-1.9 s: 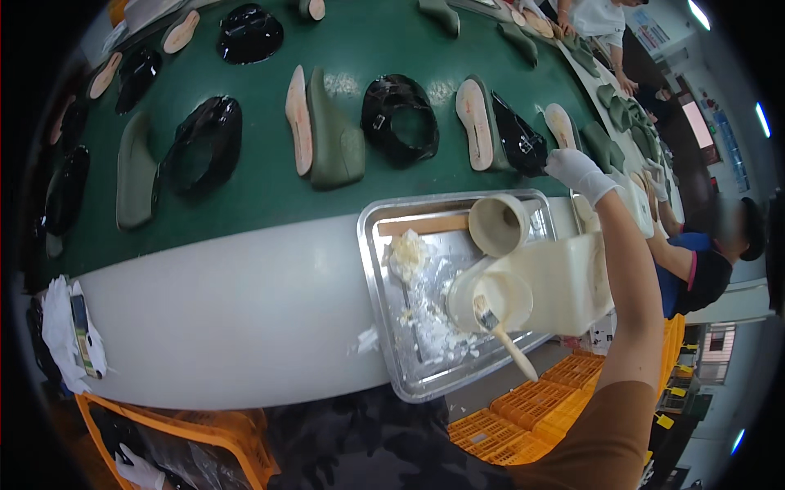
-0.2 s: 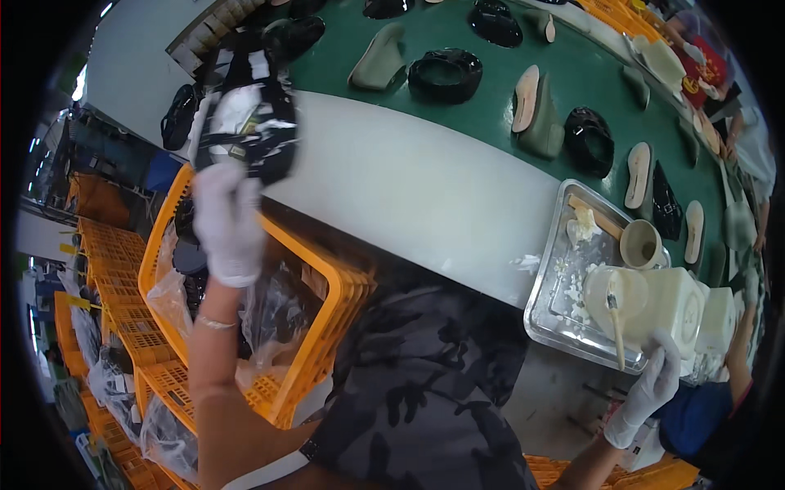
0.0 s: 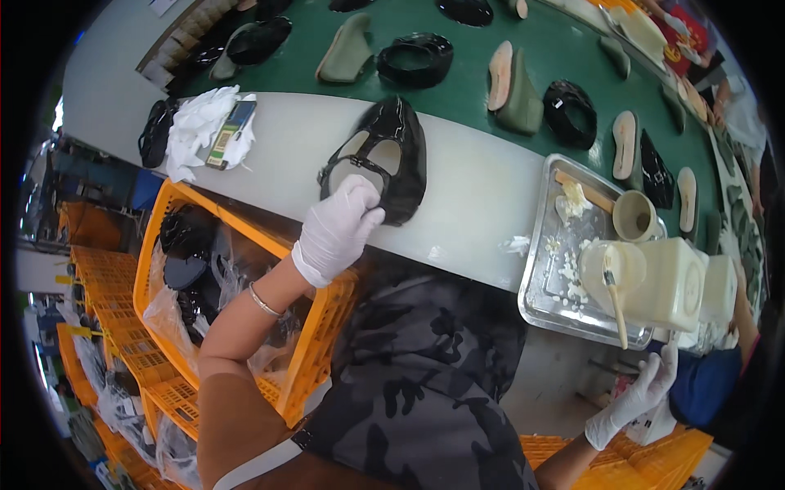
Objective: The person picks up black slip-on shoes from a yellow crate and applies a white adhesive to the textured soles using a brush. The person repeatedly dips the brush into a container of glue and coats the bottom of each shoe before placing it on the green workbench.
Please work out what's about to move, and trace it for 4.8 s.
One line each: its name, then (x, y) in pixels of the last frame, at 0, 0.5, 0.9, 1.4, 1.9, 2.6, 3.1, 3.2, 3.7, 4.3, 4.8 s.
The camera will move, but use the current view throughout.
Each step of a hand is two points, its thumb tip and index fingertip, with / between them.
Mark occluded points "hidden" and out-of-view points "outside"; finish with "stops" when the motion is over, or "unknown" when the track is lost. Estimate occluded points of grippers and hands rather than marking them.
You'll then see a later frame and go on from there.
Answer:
glossy black shoe upper: (380, 162) (404, 171) (432, 180) (526, 274) (508, 302) (498, 298) (501, 286) (503, 286) (501, 280) (519, 246) (509, 223)
wooden-handled glue brush: (616, 306) (621, 307) (637, 284) (648, 293) (658, 291) (647, 291) (640, 301) (633, 309) (636, 310) (621, 311) (621, 302)
left hand: (370, 211)/(369, 200) (377, 156)/(394, 138) (422, 184)/(441, 174) (521, 284)/(539, 276) (491, 311)/(511, 307) (500, 294)/(500, 289) (514, 283)/(512, 266) (515, 282)/(514, 263) (496, 283)/(504, 249) (510, 261)/(511, 209) (500, 230)/(487, 185)
right hand: (654, 358)/(671, 345) (624, 327)/(635, 316) (637, 301)/(647, 285) (658, 306)/(655, 288) (667, 298)/(650, 273) (652, 292)/(642, 279) (655, 316)/(646, 297) (653, 324)/(641, 305) (657, 317)/(644, 303) (647, 316)/(640, 302) (643, 301)/(645, 287)

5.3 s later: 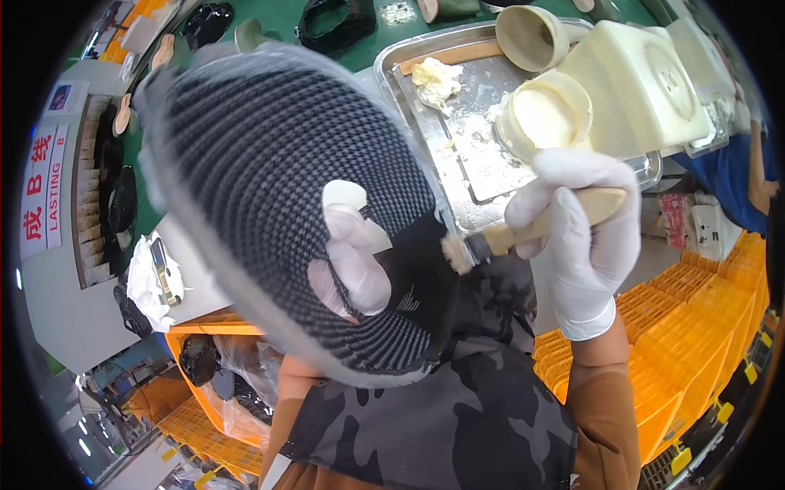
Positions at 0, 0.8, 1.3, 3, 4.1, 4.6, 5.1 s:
glossy black shoe upper: (307, 220) (275, 311) (282, 309) (300, 214) (169, 262) (181, 250) (188, 245)
wooden-handled glue brush: (534, 228) (540, 286) (527, 274) (632, 53) (618, 65) (615, 80) (605, 75)
left hand: (326, 220)/(328, 238) (291, 264)/(257, 278) (293, 265)/(299, 258) (330, 225)/(312, 166) (189, 260)/(170, 238) (197, 256)/(183, 233) (198, 255)/(185, 239)
right hand: (565, 188)/(560, 159) (638, 248)/(594, 203) (593, 263)/(572, 216) (666, 30)/(645, 14) (645, 29)/(630, 22) (641, 34)/(632, 26) (630, 30)/(623, 28)

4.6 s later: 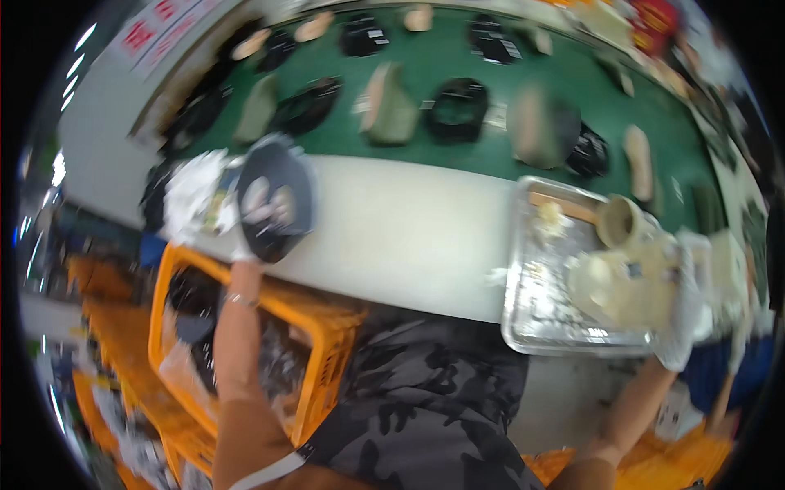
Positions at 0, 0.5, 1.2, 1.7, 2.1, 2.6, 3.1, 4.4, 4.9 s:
glossy black shoe upper: hidden hidden hidden hidden (196, 289) (199, 284) (198, 287) (455, 232) (451, 244)
wooden-handled glue brush: (656, 272) (653, 269) (650, 262) (671, 260) (657, 262) (661, 261) (665, 252) (658, 268) (643, 294)
left hand: (269, 212)/(266, 183) (265, 212)/(258, 189) (227, 205)/(247, 197) (214, 254)/(216, 244) (169, 303)/(166, 304) (184, 281)/(176, 277) (191, 290)/(186, 281) (429, 306)/(436, 290) (433, 215)/(453, 194)
right hand: (687, 247)/(684, 240) (681, 246)/(678, 243) (678, 244)/(675, 242) (695, 239)/(687, 232) (687, 233)/(681, 233) (689, 241)/(683, 237) (696, 239)/(684, 227) (685, 252)/(678, 245) (655, 295)/(659, 288)

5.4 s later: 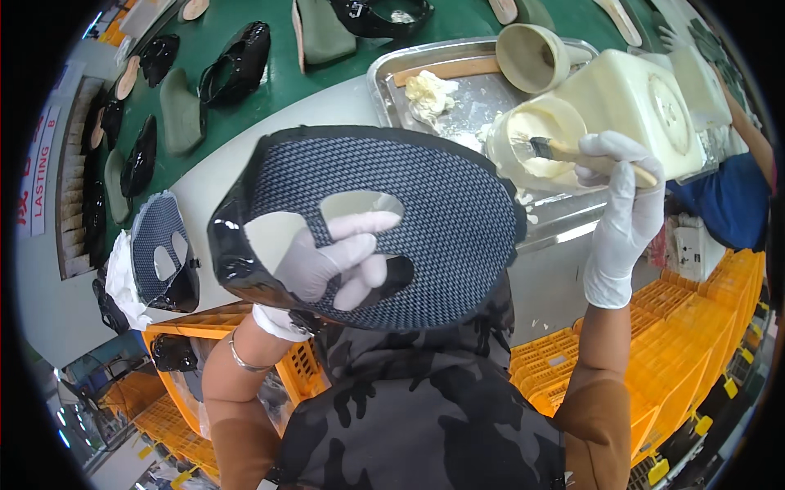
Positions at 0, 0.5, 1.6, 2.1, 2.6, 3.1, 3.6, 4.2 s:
glossy black shoe upper: (368, 228) (422, 264) (363, 253) (356, 251) (369, 235) (366, 210) (383, 203) (357, 204)
wooden-handled glue brush: (586, 160) (589, 166) (569, 182) (566, 235) (573, 238) (554, 224) (532, 261) (537, 330)
left hand: (360, 242)/(387, 222) (436, 273)/(457, 252) (364, 260)/(381, 223) (353, 261)/(357, 209) (362, 253)/(357, 202) (350, 232)/(319, 176) (329, 219)/(315, 158) (297, 254)/(304, 174)
right hand: (624, 161)/(614, 141) (623, 193)/(582, 144) (611, 186)/(588, 155) (629, 258)/(603, 218) (645, 235)/(619, 213) (602, 189)/(596, 170) (558, 224)/(563, 194) (599, 324)/(579, 249)

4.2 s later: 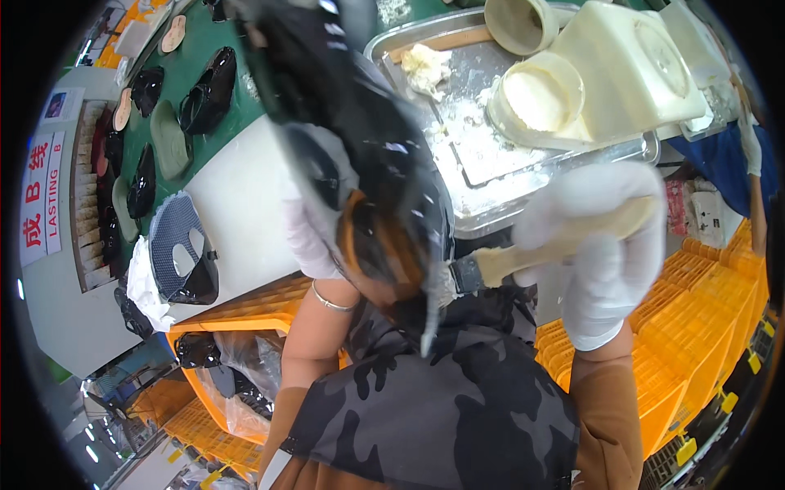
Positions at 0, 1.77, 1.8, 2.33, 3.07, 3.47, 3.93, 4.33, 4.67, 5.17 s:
glossy black shoe upper: (362, 171) (374, 178) (375, 178) (346, 192) (330, 152) (328, 157) (315, 155) outside outside outside
wooden-handled glue brush: (540, 251) (527, 207) (531, 215) (481, 176) (564, 137) stops
left hand: (304, 218)/(306, 146) (278, 236)/(274, 169) (286, 242)/(272, 169) (303, 227)/(272, 161) (315, 165)/(306, 124) (306, 179)/(301, 133) (347, 194)/(312, 139) (353, 78)/(334, 58) (359, 83)/(347, 68) (365, 82)/(351, 67)
right hand: (607, 238)/(577, 176) (499, 213)/(526, 180) (507, 218)/(533, 183) (474, 168)/(493, 147) (604, 156)/(599, 142) (569, 232)/(559, 209) (444, 215)/(393, 231) outside outside outside

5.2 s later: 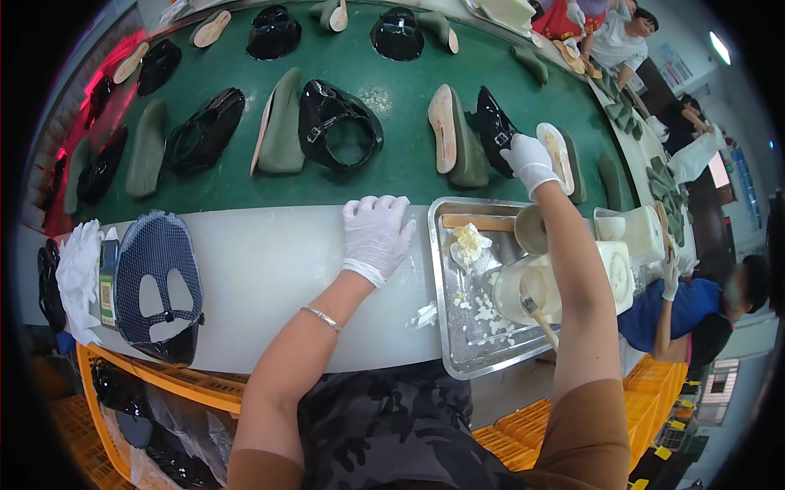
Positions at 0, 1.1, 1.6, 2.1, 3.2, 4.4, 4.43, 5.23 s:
glossy black shoe upper: (340, 125) (305, 98) (314, 101) (314, 101) hidden hidden hidden hidden
left hand: (410, 225)/(404, 204) (411, 226)/(400, 215) (400, 220)/(388, 196) (384, 219)/(373, 193) (380, 211)/(370, 185) (403, 221)/(396, 195) (405, 221)/(398, 195) (392, 210)/(385, 192)
right hand: (506, 151)/(513, 149) (318, 142)/(327, 131) (554, 183)/(555, 174) (604, 228)/(599, 234) (590, 232)/(585, 231) (588, 231)/(588, 225) (590, 228)/(589, 222) (576, 269)/(585, 263)

